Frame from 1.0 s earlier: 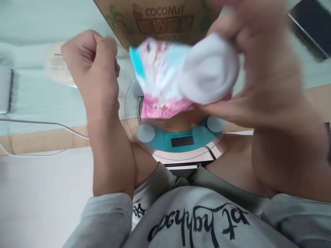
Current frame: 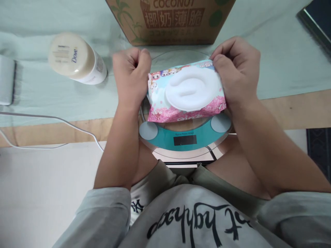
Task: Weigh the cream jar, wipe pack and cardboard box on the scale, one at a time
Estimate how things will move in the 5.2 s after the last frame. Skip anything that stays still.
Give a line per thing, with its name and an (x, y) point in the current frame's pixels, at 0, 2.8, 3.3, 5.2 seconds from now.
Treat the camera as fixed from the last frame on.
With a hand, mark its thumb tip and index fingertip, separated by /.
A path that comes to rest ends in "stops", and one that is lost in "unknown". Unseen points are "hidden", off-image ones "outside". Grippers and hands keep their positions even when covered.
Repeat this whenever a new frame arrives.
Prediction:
pink and blue wipe pack with white lid: (187, 91) (287, 55) stops
Dove cream jar: (77, 59) (96, 32) (188, 97) hidden
left hand: (148, 50)/(131, 74) (136, 84)/outside (172, 132)/(196, 53) unknown
right hand: (209, 57)/(210, 63) (196, 85)/(192, 72) (201, 79)/(192, 71) (199, 83)/(192, 73)

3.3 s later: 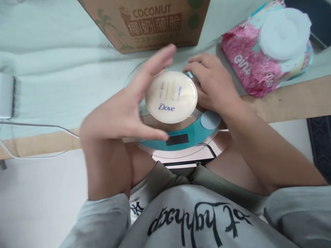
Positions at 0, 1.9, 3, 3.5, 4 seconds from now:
Dove cream jar: (172, 98) hidden (75, 74) stops

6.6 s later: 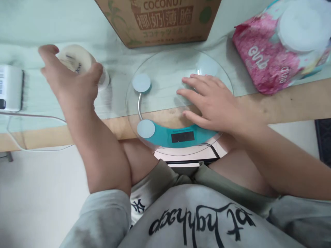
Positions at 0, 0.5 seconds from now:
right hand: (183, 112)/(174, 93) (182, 118)/(184, 62)

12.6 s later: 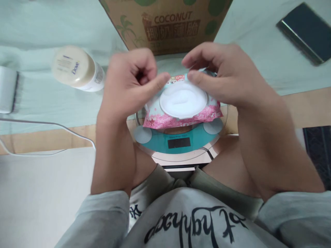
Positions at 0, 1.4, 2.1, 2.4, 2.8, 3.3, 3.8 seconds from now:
pink and blue wipe pack with white lid: (183, 101) hidden (250, 43) (264, 56) stops
Dove cream jar: (78, 69) (78, 69) (79, 69) (111, 79) (181, 101) stops

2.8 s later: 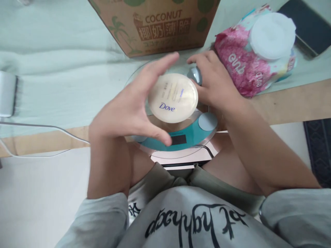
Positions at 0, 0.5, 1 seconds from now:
left hand: (169, 137)/(179, 57) (156, 80)/(145, 68) (149, 82)/(138, 62)

